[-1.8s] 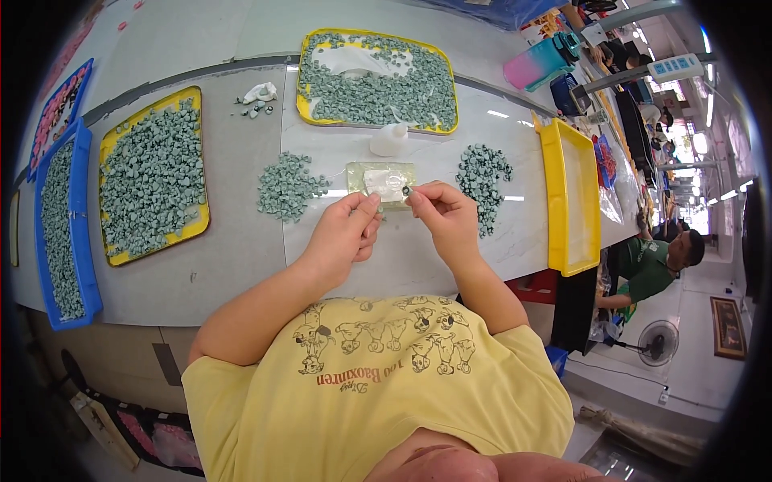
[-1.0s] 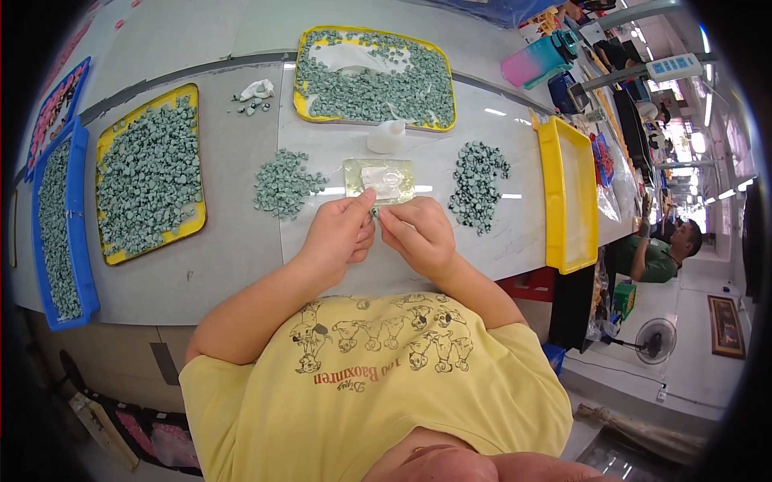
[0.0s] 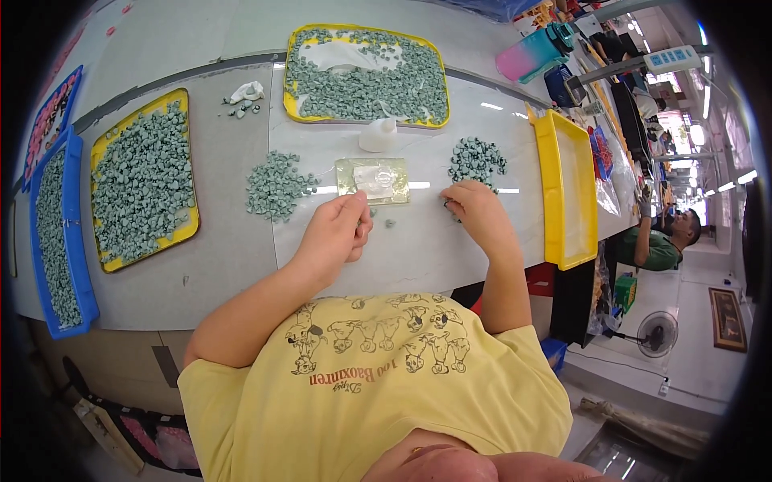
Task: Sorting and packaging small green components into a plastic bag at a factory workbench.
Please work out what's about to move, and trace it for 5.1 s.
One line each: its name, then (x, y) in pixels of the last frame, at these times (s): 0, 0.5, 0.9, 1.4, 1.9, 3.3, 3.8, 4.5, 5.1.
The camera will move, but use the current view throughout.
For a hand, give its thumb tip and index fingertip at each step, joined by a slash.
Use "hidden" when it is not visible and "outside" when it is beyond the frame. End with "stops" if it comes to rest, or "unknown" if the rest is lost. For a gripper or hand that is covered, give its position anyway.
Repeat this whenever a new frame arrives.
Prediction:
handful of small green parts: hidden (346, 215) (347, 216) hidden hidden (347, 225) (348, 236) (347, 235) hidden
small green plastic cap: hidden (432, 207) (379, 211) (391, 180) (384, 176) (393, 185) (394, 187) (393, 190) (374, 202)
left hand: (363, 196)/(366, 221) (371, 201)/(380, 212) (374, 208)/(377, 214) (363, 206)/(371, 207) (362, 204)/(369, 203) (360, 202)/(377, 196) (367, 208)/(381, 200) (362, 197)/(378, 203) (354, 191)/(354, 224)
right hand: (454, 203)/(448, 194) (439, 212)/(440, 203) (391, 219)/(389, 210) (402, 196)/(396, 184) (401, 194)/(391, 179) (400, 190)/(398, 187) (401, 193)/(400, 188) (400, 197)/(399, 191) (384, 211)/(383, 203)

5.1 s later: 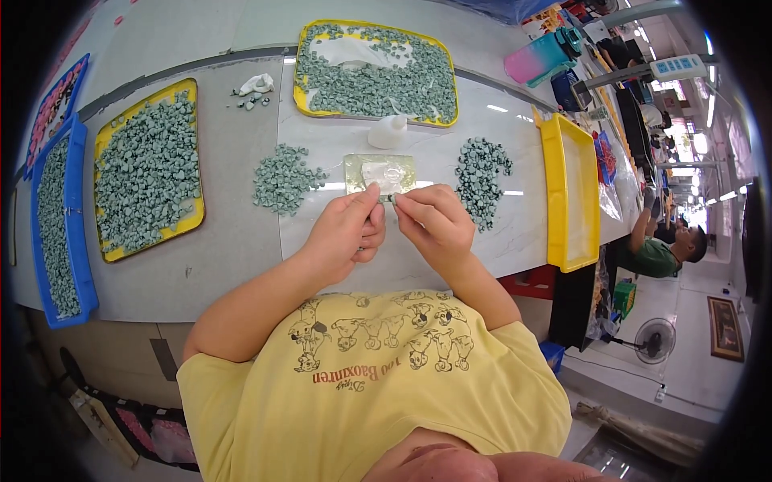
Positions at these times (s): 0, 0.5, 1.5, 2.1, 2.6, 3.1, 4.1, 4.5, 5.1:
small green plastic cap: hidden hidden hidden (454, 193) (398, 209) (398, 210) (396, 175) (396, 176) (380, 202)
left hand: (374, 187)/(373, 219) (375, 188)/(379, 220) (395, 210)/(396, 230) (385, 204)/(397, 208) (394, 207)/(399, 212) (392, 208)/(398, 216) (378, 206)/(382, 201) (371, 194)/(373, 209) (369, 189)/(369, 214)
right hand: (402, 207)/(404, 199) (395, 215)/(397, 205) (416, 214)/(408, 201) (458, 196)/(456, 189) (406, 219)/(408, 208) (408, 220)/(404, 207) (410, 191)/(403, 179) (407, 191)/(402, 179) (392, 210)/(390, 206)

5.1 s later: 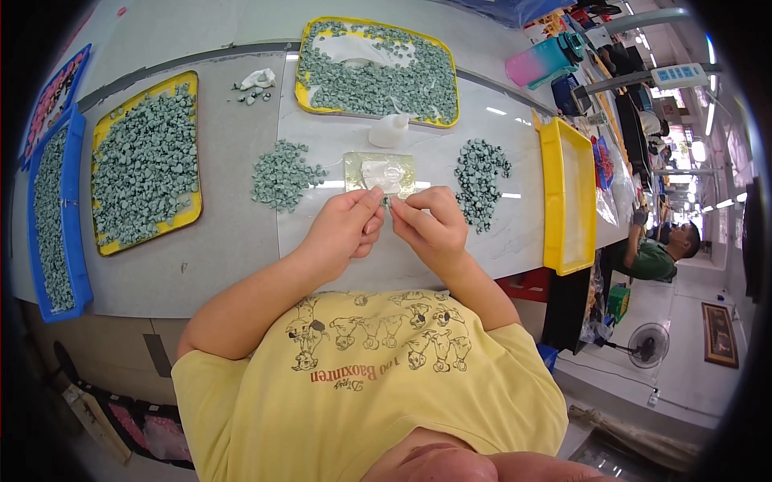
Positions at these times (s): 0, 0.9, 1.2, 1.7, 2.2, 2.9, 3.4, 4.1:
small green plastic cap: (387, 201) (383, 203) (386, 205) (387, 212) (376, 239) stops
small green plastic cap: hidden hidden hidden hidden hidden (451, 179) (443, 178) (367, 212)
left hand: (378, 189)/(376, 214) (376, 192)/(376, 215) (379, 194)/(377, 218) (387, 205)/(383, 229) (365, 192)/(377, 185) (375, 191)/(388, 201) (366, 189)/(374, 200) (361, 210)/(369, 215)
right hand: (399, 211)/(398, 206) (395, 212)/(395, 206) (393, 218)/(394, 205) (421, 208)/(416, 198) (459, 175)/(456, 168) (459, 179)/(458, 171) (444, 185)/(443, 175) (378, 223)/(377, 211)

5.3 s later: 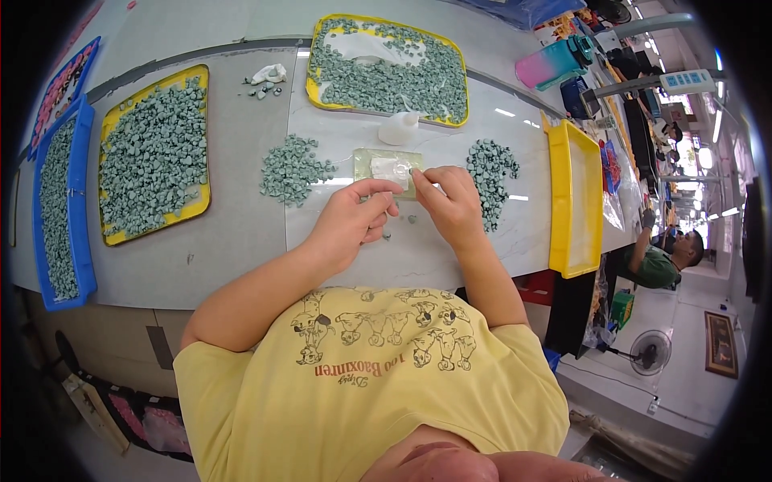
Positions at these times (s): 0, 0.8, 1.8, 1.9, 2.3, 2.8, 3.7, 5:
small green plastic cap: (411, 171) (422, 179) (390, 204) (392, 203) hidden hidden hidden hidden
small green plastic cap: hidden hidden hidden hidden hidden (453, 183) (407, 193) (420, 177)
left hand: (389, 198)/(398, 193) (385, 183)/(393, 200) (384, 186)/(378, 222) (384, 186)/(379, 222) (390, 192)/(381, 225) (390, 196)/(396, 206) (390, 204)/(396, 208) (387, 180)/(381, 205)
right hand: (423, 187)/(419, 176) (432, 184)/(429, 185) (396, 214)/(399, 209) (397, 213)/(399, 207) (468, 181)/(464, 172) (456, 192)/(456, 180) (418, 206)/(416, 198) (424, 186)/(427, 184)

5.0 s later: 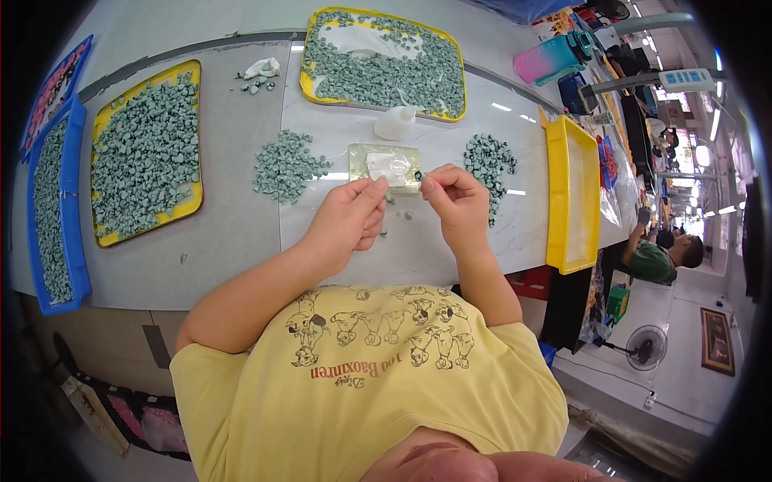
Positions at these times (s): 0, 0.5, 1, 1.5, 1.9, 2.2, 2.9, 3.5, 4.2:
small green plastic cap: (419, 176) (391, 197) hidden hidden hidden hidden hidden hidden hidden
small green plastic cap: hidden hidden hidden hidden (412, 190) (399, 199) (409, 166) (414, 169) (386, 197)
left hand: (383, 180)/(378, 206) (383, 181)/(377, 208) (383, 185)/(377, 211) (374, 195)/(387, 199) (393, 199)/(397, 204) (395, 200)/(398, 208) (390, 197)/(387, 200) (381, 179)/(381, 203) (379, 180)/(376, 203)
right hand: (422, 185)/(425, 183) (398, 207)/(402, 202) (406, 201)/(405, 189) (472, 172)/(472, 164) (422, 199)/(421, 182) (407, 206)/(408, 195) (422, 182)/(418, 171) (421, 181)/(421, 172) (397, 209)/(397, 200)

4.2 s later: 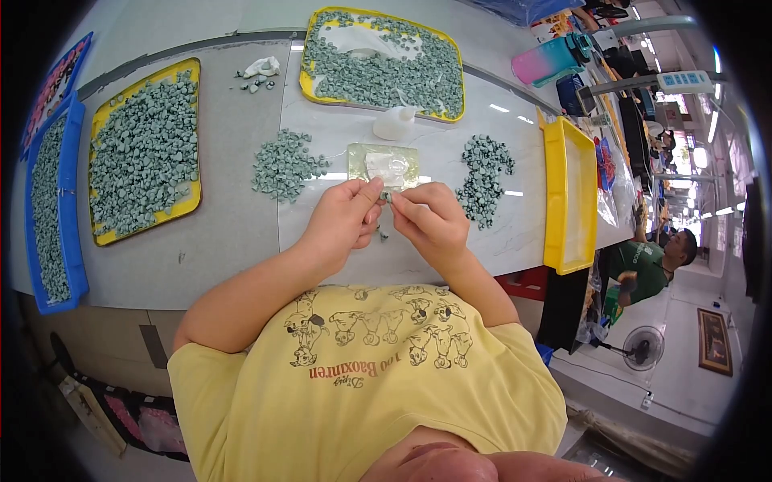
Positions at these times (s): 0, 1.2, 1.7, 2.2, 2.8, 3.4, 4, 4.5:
handful of small green parts: hidden (372, 211) (365, 204) (364, 205) (357, 201) (362, 211) (367, 222) hidden
small green plastic cap: hidden (460, 188) (402, 194) (404, 189) (405, 166) (400, 190) (390, 194) hidden
left hand: (379, 180)/(376, 203) (373, 189)/(384, 194) (390, 193)/(398, 204) (390, 199)/(395, 205) (383, 195)/(391, 196) (379, 182)/(374, 207) (382, 186)/(383, 210) (388, 194)/(385, 216)
right hand: (397, 208)/(397, 199) (465, 193)/(464, 183) (410, 203)/(413, 190) (411, 202)/(410, 190) (415, 182)/(412, 169) (405, 199)/(407, 191) (401, 204)/(400, 196) (443, 183)/(439, 172)

